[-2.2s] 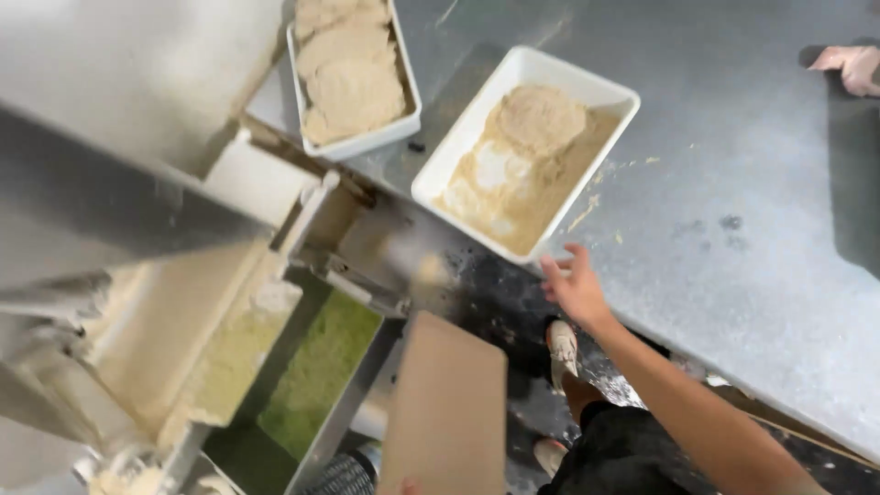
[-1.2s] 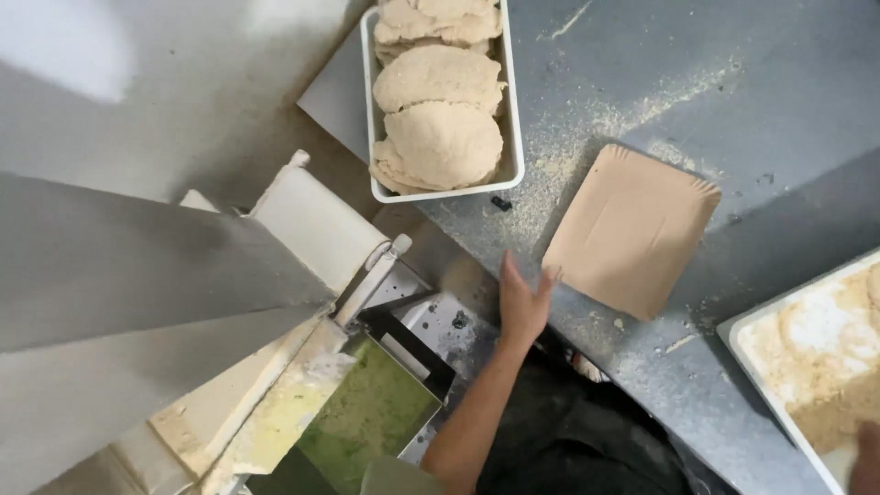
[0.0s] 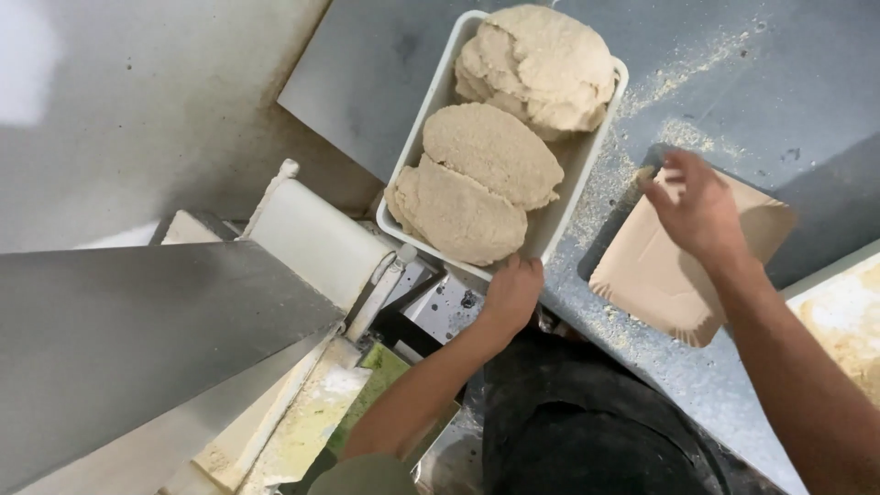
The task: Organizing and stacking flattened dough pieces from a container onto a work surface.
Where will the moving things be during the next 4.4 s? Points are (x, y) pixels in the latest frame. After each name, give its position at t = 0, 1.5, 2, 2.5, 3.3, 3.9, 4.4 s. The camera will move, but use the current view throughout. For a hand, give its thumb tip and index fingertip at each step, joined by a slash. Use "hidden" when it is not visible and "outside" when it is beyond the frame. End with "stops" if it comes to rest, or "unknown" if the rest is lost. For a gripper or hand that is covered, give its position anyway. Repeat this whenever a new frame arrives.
small white tub of breaded pieces: (502, 144) (525, 142) stops
flat breaded dough piece: hidden hidden (479, 32) (471, 71) (744, 218) (664, 218) (669, 224)
flat breaded dough piece: hidden hidden (525, 22) (534, 81) (789, 305) (762, 336) (745, 321)
left hand: (520, 283)/(528, 271) (434, 263)/(423, 247) (505, 84)/(466, 12) (520, 114)/(506, 71) (763, 201)/(745, 178) (671, 188)/(666, 170) (671, 197)/(667, 183)

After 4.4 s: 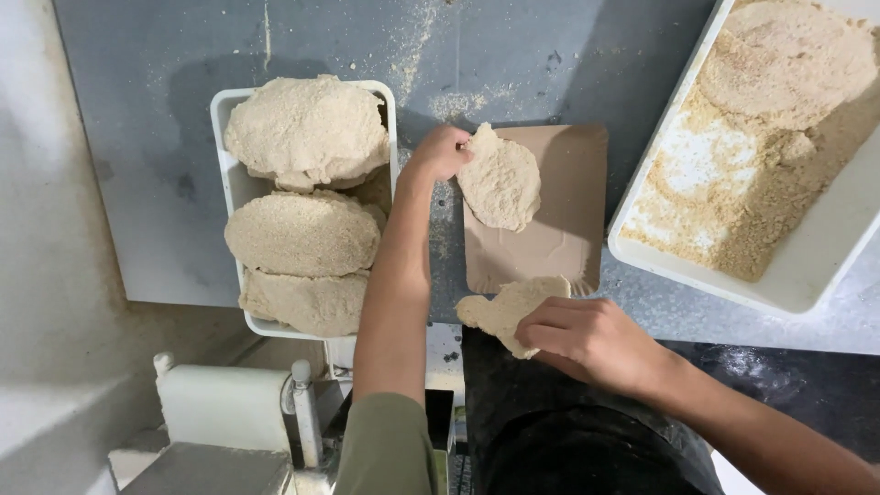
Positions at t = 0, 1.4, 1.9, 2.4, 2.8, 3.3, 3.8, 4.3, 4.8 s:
flat breaded dough piece: (514, 312) (550, 185) (569, 191) stops
flat breaded dough piece: (305, 127) (305, 127) (305, 127) (290, 124) (78, 107) (427, 226) (519, 220) stops
left hand: (474, 163)/(469, 146) (525, 193)/(501, 155) (297, 141)/(255, 116) (332, 119)/(335, 113) (7, 141)/outside (385, 220)/(392, 205) (473, 270)/(485, 265) (476, 268)/(484, 263) (392, 250)/(406, 216)
right hand: (522, 344)/(531, 352) (581, 137)/(594, 143) (534, 171)/(556, 141) (530, 297)/(531, 266) (519, 284)/(525, 245) (574, 243)/(573, 228) (533, 203)/(539, 179) (528, 209)/(547, 180) (544, 270)/(565, 223)

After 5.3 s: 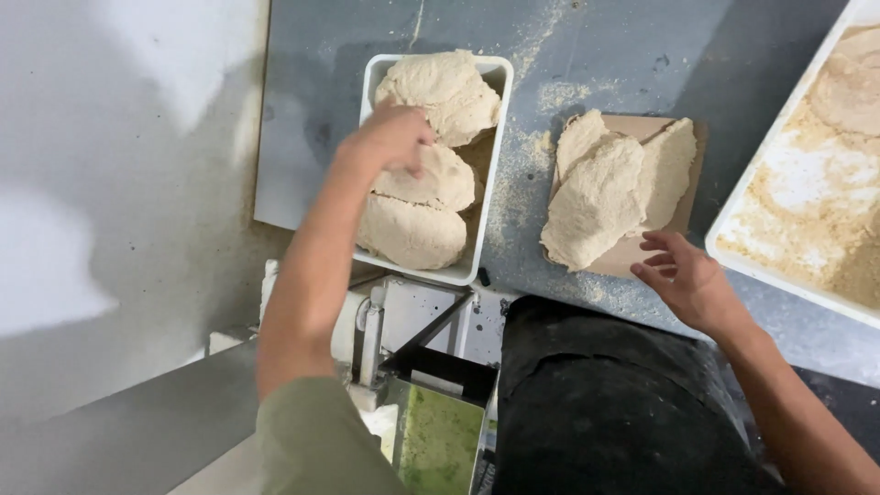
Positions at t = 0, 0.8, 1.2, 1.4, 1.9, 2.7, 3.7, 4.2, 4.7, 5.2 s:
flat breaded dough piece: (419, 173) (607, 230) (615, 236) (620, 238) (609, 248) stops
flat breaded dough piece: hidden (419, 165) (419, 165) (419, 165) (420, 165) (469, 128) (639, 155) (641, 146) (650, 148) (650, 148)
flat breaded dough piece: hidden hidden hidden hidden hidden hidden (422, 174) (422, 174) (419, 176) (388, 164)
left hand: (423, 182)/(419, 160) (569, 218)/(551, 207) (569, 234)/(555, 224) (575, 231)/(557, 212) (460, 176)/(459, 151) (485, 150)/(460, 119) (600, 156)/(589, 153) (601, 142)/(584, 136) (458, 185)/(463, 178) (374, 170)/(372, 153)
right hand: (637, 267)/(646, 240) (672, 236)/(663, 227) (667, 246)/(682, 238) (669, 250)/(691, 242) (635, 289)/(653, 262) (628, 238)/(652, 192) (685, 159)/(704, 144) (684, 156)/(707, 145) (633, 251)/(653, 222) (650, 258)/(659, 230)

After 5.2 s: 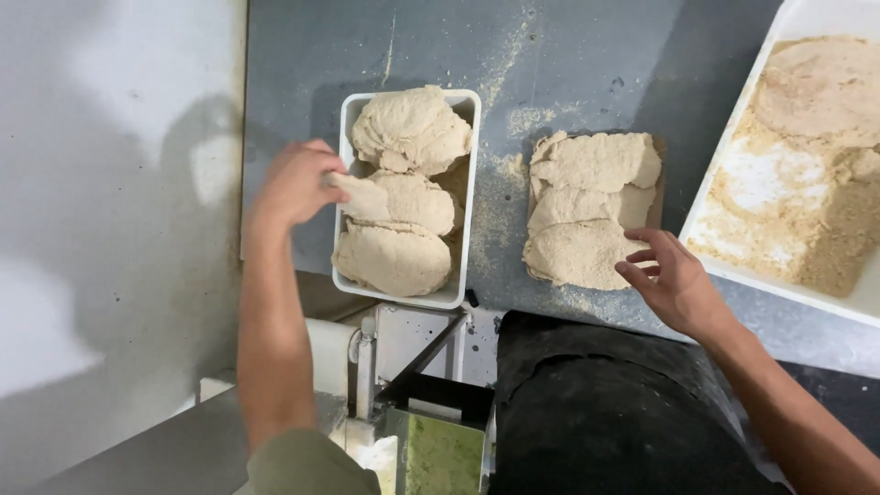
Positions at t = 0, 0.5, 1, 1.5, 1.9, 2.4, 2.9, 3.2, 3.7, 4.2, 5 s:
flat breaded dough piece: (364, 197) (498, 187) (576, 196) (566, 195) (559, 193) stops
flat breaded dough piece: hidden hidden (396, 202) (396, 202) (396, 202) (396, 202) (397, 203) (402, 208) (469, 208) (616, 208) (621, 190)
left hand: (350, 204)/(348, 188) (483, 185)/(467, 179) (572, 158)/(556, 146) (515, 147)/(500, 133) (421, 213)/(431, 184) (428, 229)/(440, 202) (435, 220)/(449, 190) (405, 212)/(412, 192) (466, 217)/(452, 201) (616, 168)/(608, 159) (543, 155)/(536, 153)
right hand: (620, 265)/(625, 237) (586, 235)/(587, 175) (597, 214)/(604, 208) (595, 208)/(611, 199) (616, 262)/(632, 247) (603, 284)/(604, 270) (604, 292)/(604, 275) (607, 293)/(603, 277) (586, 287)/(612, 225) (626, 245)/(637, 238) (657, 293)/(653, 288)

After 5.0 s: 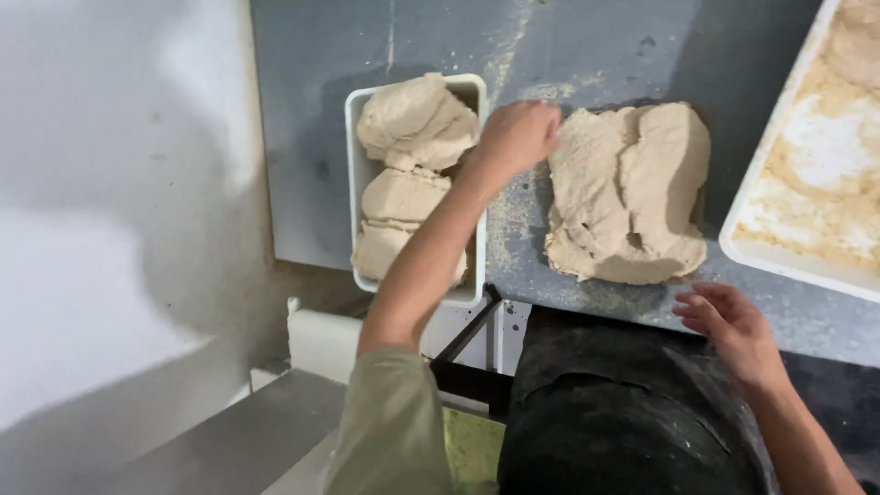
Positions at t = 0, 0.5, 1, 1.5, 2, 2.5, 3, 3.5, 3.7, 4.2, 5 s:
flat breaded dough piece: (406, 197) (407, 202) (354, 211) (453, 239) (610, 244) (585, 266) stops
flat breaded dough piece: (401, 254) (401, 254) (401, 254) (401, 254) (401, 254) (401, 254) (403, 254) (370, 259) (328, 261) (568, 236) (582, 187)
left hand: (556, 140)/(547, 140) (437, 207)/(452, 199) (346, 214)/(340, 198) (462, 246)/(442, 241) (562, 247)/(549, 242) (449, 242)/(444, 225) (423, 259)/(443, 236) (351, 277)/(338, 258) (336, 277)/(308, 239) (528, 263)/(500, 235) (627, 240)/(631, 241)
right hand: (692, 292)/(691, 283) (659, 285)/(658, 279) (664, 291)/(665, 285) (616, 251)/(616, 219) (668, 241)/(678, 233) (651, 295)/(679, 267) (634, 298)/(645, 273) (635, 300)/(641, 278) (594, 292)/(602, 264) (646, 203)/(629, 192) (554, 145)/(548, 108)

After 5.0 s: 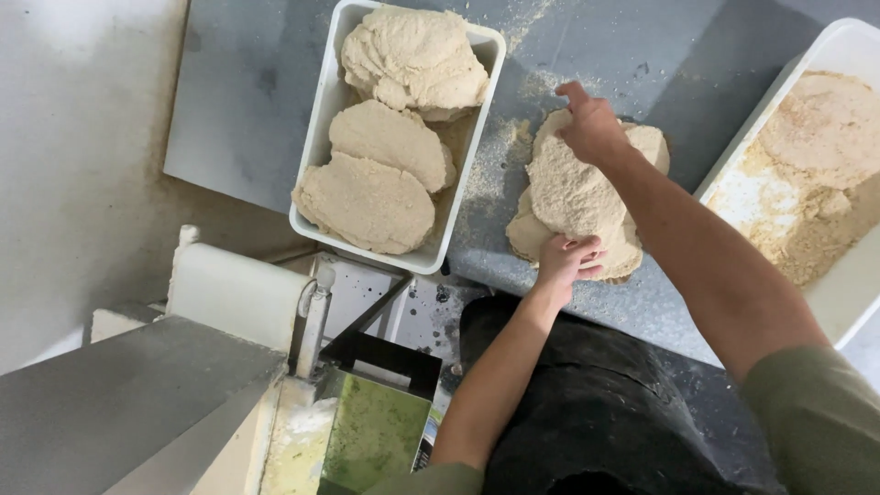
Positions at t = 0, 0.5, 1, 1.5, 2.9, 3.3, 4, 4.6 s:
flat breaded dough piece: (572, 179) (594, 183) stops
flat breaded dough piece: (366, 202) (355, 205) (379, 210) (516, 192) (638, 191) stops
flat breaded dough piece: (388, 142) (388, 142) (388, 142) (388, 142) (406, 146) (397, 142) (648, 147) (618, 142)
left hand: (600, 237)/(598, 239) (452, 212)/(442, 190) (374, 216)/(374, 201) (517, 180)/(505, 161) (423, 164)/(441, 148) (355, 144)/(364, 135) (589, 129)/(553, 104) (562, 142)/(534, 125)
right hand: (560, 132)/(561, 94) (619, 220)/(624, 201) (619, 274)/(616, 257) (607, 261)/(614, 217) (620, 297)/(622, 287) (609, 295)/(610, 272) (740, 161)/(675, 147) (652, 157)/(673, 133)

